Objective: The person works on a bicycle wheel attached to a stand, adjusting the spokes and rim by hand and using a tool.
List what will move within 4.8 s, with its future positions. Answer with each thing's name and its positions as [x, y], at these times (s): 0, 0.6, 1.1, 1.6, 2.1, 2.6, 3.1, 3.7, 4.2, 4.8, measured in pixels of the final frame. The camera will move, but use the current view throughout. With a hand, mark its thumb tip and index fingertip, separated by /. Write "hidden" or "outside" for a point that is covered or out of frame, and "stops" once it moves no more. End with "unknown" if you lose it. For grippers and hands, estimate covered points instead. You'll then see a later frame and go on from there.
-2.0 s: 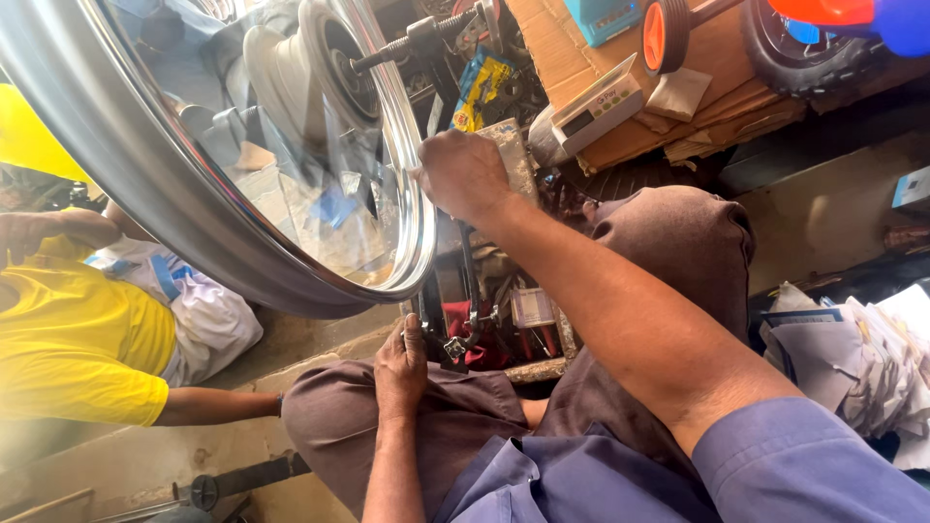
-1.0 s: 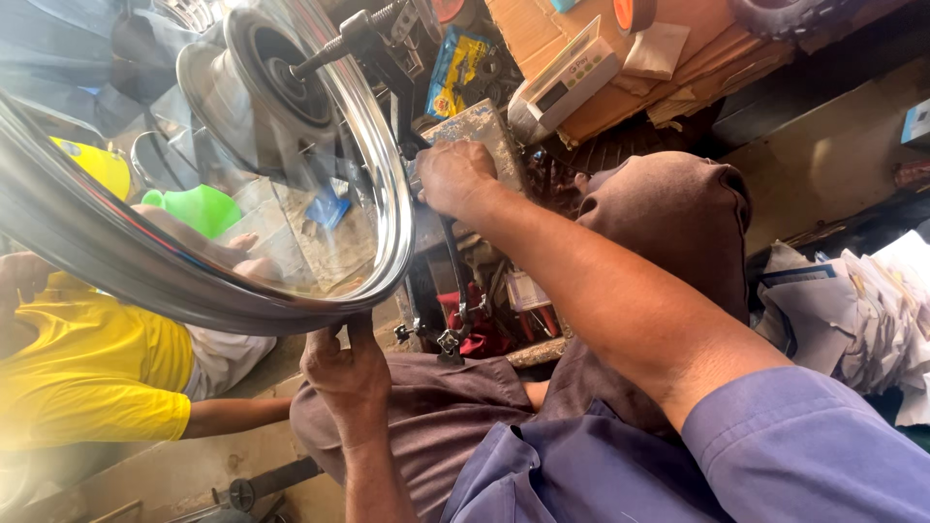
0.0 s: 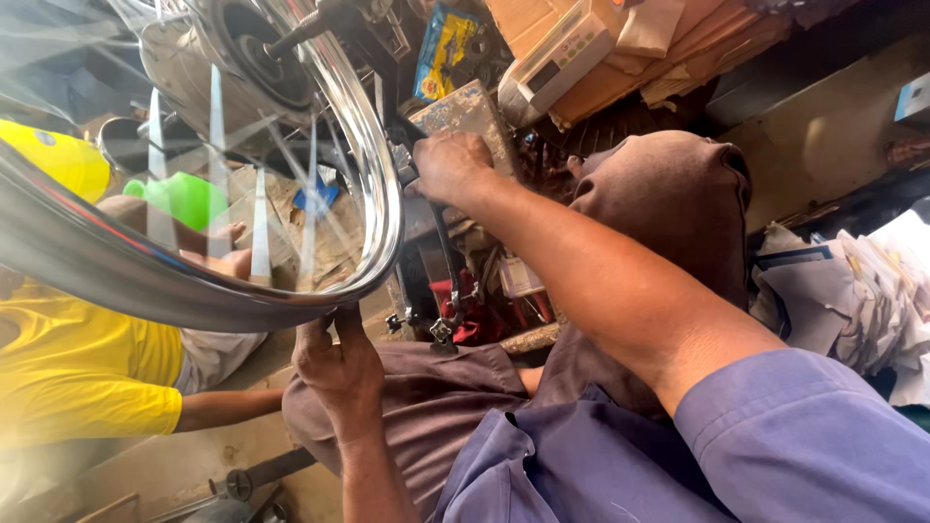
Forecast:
chrome spoked wheel: [211, 138] [222, 144] [225, 143] [241, 246] stops
truing stand gauge arm: [439, 323] [439, 323] [439, 323] [411, 324] [374, 309] [372, 309] [363, 315] [358, 322] stops
left hand: [344, 299]/[338, 284] [195, 347]/[170, 280] [393, 296]/[366, 305] [348, 326]/[399, 312] [327, 311]/[357, 291] [338, 304]/[364, 281] [334, 309]/[361, 287] [331, 315]/[359, 295] stops
right hand: [407, 195]/[438, 169] [404, 192]/[439, 165] [409, 190]/[442, 166] [458, 216]/[459, 187] [438, 204]/[450, 174] [435, 193]/[460, 183] [438, 213]/[446, 173] [432, 209]/[444, 176] [436, 184]/[466, 192] [437, 201]/[442, 187]

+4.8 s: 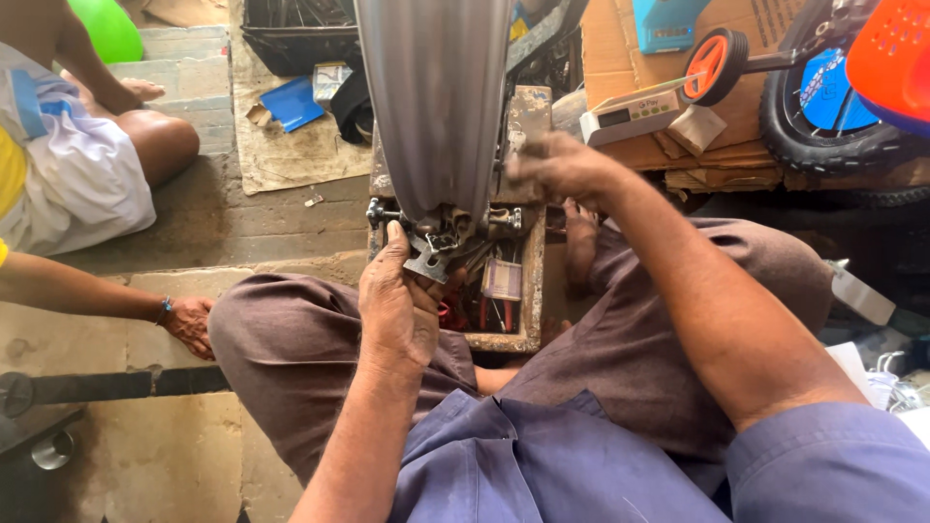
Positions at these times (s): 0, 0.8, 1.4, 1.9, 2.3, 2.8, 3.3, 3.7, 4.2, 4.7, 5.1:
truing stand gauge arm: [436, 247] [433, 247] [434, 249] [429, 251] [435, 249] [450, 224] [450, 224] [450, 224] [443, 249] [425, 262] [423, 258]
left hand: [392, 228]/[420, 223] [386, 228]/[416, 223] [388, 227]/[420, 225] [384, 228]/[414, 224] [385, 228]/[419, 223] [391, 298]/[420, 299] [469, 392]/[486, 383] [439, 361]/[458, 354] [385, 257]/[452, 252] [382, 253]/[424, 243] [377, 247]/[428, 237]
right hand: [507, 174]/[506, 166] [535, 120]/[520, 171] [521, 139]/[512, 173] [506, 151]/[506, 169] [509, 148]/[488, 160] [506, 135]/[491, 168] [496, 118]/[486, 144] [505, 122]/[494, 136] [506, 141]/[494, 156] [505, 164]/[494, 175] [504, 165]/[493, 168]

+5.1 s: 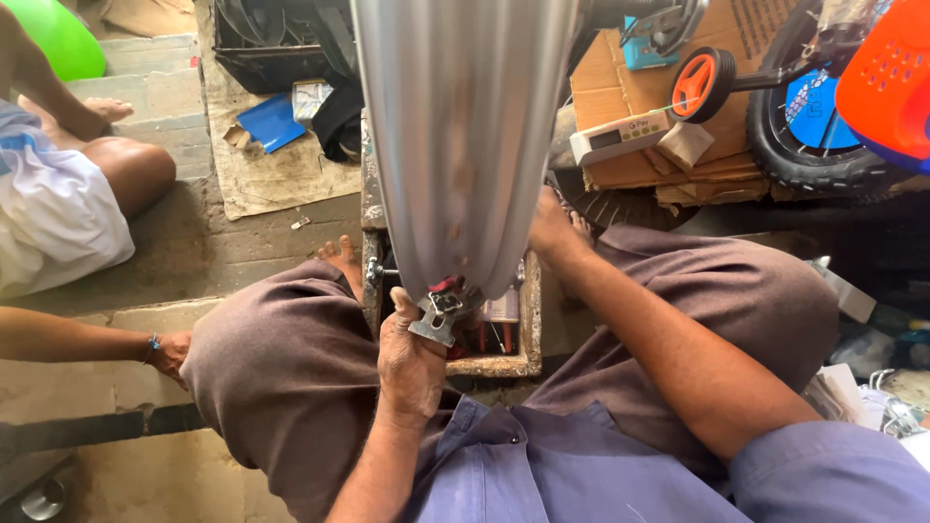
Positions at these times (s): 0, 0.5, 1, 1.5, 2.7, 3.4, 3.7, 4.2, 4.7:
chrome spoked wheel: [459, 131] [459, 131] [459, 131] [454, 149] [385, 144] [379, 139] [378, 141] [392, 139] [351, 103]
round metal spoke wrench: hidden hidden hidden hidden [561, 196] [535, 166] [536, 164] [539, 150] [506, 172]
left hand: [391, 296]/[441, 281] [340, 300]/[399, 282] [308, 224]/[345, 210] [341, 155]/[365, 95] [426, 299]/[423, 268] [443, 283]/[432, 266] [443, 284]/[433, 268] [430, 282]/[407, 268] [420, 202]/[409, 181]
right hand: [506, 196]/[495, 198] [550, 187]/[539, 228] [517, 206]/[525, 228] [519, 216]/[513, 231] [549, 172]/[537, 169] [535, 158]/[521, 139] [534, 157]/[520, 136] [548, 153]/[531, 120] [526, 172]/[508, 150]

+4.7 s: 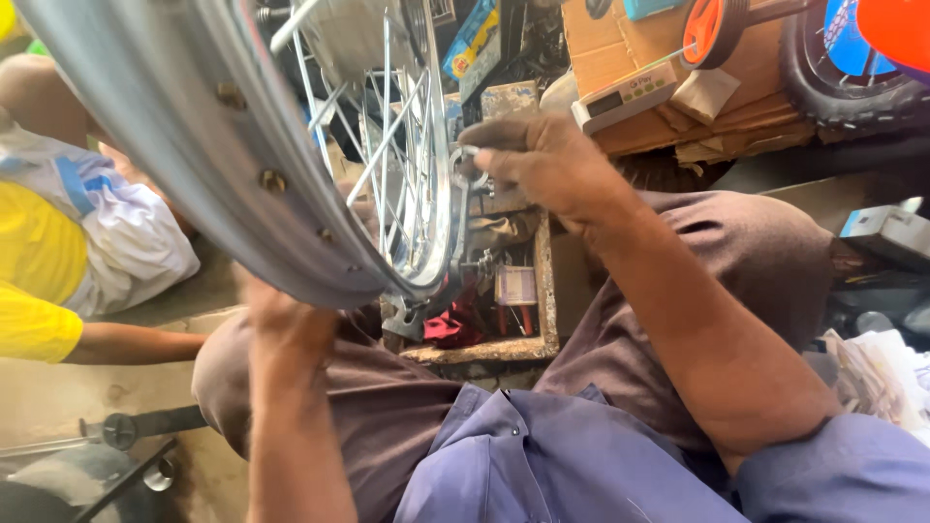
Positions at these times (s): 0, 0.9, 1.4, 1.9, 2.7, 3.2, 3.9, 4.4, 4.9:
chrome spoked wheel: [276, 131] [269, 99] [268, 101] [268, 104] [270, 102] [270, 104] [267, 112] stops
round metal spoke wrench: [468, 164] [444, 228] [439, 221] [439, 224] [456, 192] [468, 186] [461, 193] stops
left hand: [346, 216]/[347, 194] [427, 208]/[405, 180] [424, 202]/[402, 177] [427, 205]/[406, 181] [419, 205]/[401, 182] [415, 199]/[396, 180] stops
right hand: [485, 162]/[469, 141] [460, 230]/[443, 205] [455, 220]/[445, 209] [450, 228]/[444, 210] [462, 186]/[457, 177] [472, 173]/[454, 168] [473, 189]/[448, 174] [473, 203]/[447, 174] [468, 192]/[446, 180]

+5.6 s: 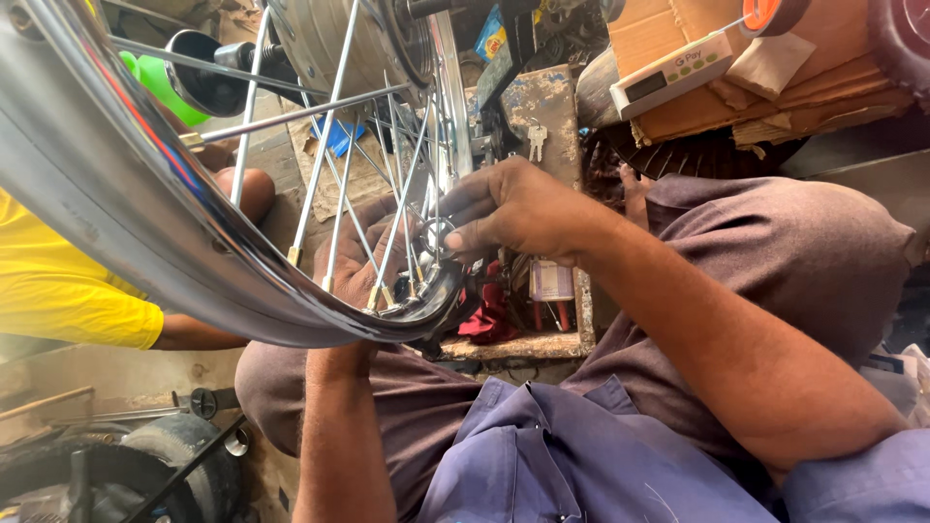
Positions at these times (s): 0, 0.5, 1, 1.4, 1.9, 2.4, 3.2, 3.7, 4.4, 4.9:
chrome spoked wheel: [254, 145] [258, 151] [260, 153] [255, 155] [253, 156] [250, 158] [241, 135] [226, 116] stops
round metal spoke wrench: [439, 237] [463, 206] [445, 218] [438, 232] [435, 236] [435, 229] [425, 238] [433, 227] [429, 223] [466, 205]
left hand: [401, 221]/[397, 198] [401, 220]/[401, 201] [399, 221]/[403, 200] [399, 223]/[402, 196] [407, 222]/[394, 209] [408, 216]/[398, 223] [404, 194]/[390, 214] [426, 194]/[402, 230] [426, 183]/[404, 197] [398, 204]/[403, 205]
right hand: [452, 242]/[440, 207] [467, 231]/[438, 179] [453, 215]/[440, 194] [445, 225]/[443, 221] [448, 245]/[445, 226] [441, 234]/[438, 212] [433, 241]/[442, 227] [436, 230]/[441, 211] [439, 227]/[435, 202] [464, 216]/[466, 195]

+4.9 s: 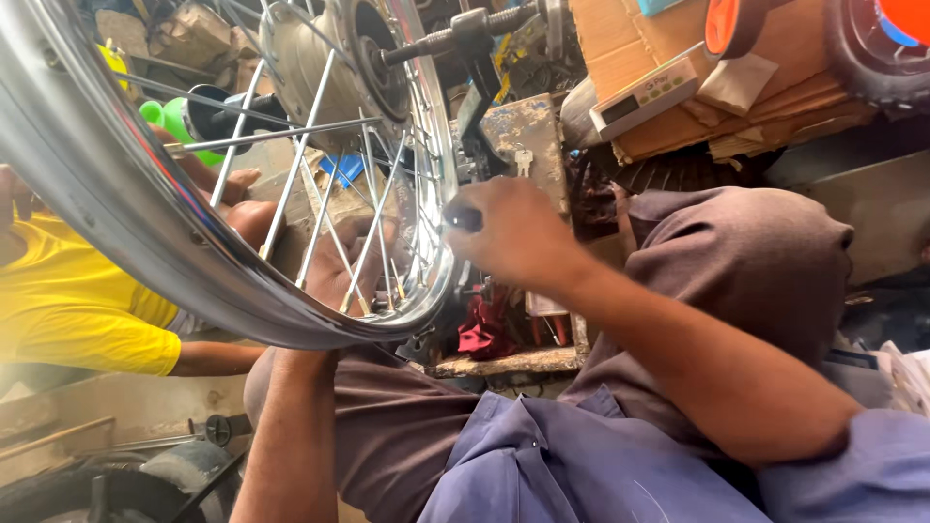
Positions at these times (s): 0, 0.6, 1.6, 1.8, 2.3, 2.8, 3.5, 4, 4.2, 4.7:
chrome spoked wheel: [247, 153] [246, 155] [263, 163] [259, 166] [261, 170] [263, 169] [268, 170] [258, 179] [250, 181] [267, 168]
round metal spoke wrench: [453, 225] [409, 256] [418, 244] [422, 250] [434, 240] [430, 248] [424, 259] [431, 262] [426, 269] [438, 247]
left hand: [390, 225]/[396, 227] [386, 225]/[391, 217] [403, 242]/[394, 244] [399, 246]/[397, 240] [406, 247]/[402, 241] [387, 244]/[407, 244] [399, 243]/[417, 233] [402, 267]/[408, 255] [413, 257]/[411, 247] [417, 254]/[419, 237]
right hand: [451, 235]/[454, 217] [412, 260]/[405, 242] [425, 252]/[420, 249] [424, 258]/[418, 234] [431, 247]/[449, 240] [436, 259]/[433, 232] [437, 267]/[428, 242] [438, 277]/[435, 231] [430, 286]/[415, 228] [432, 242]/[443, 222]

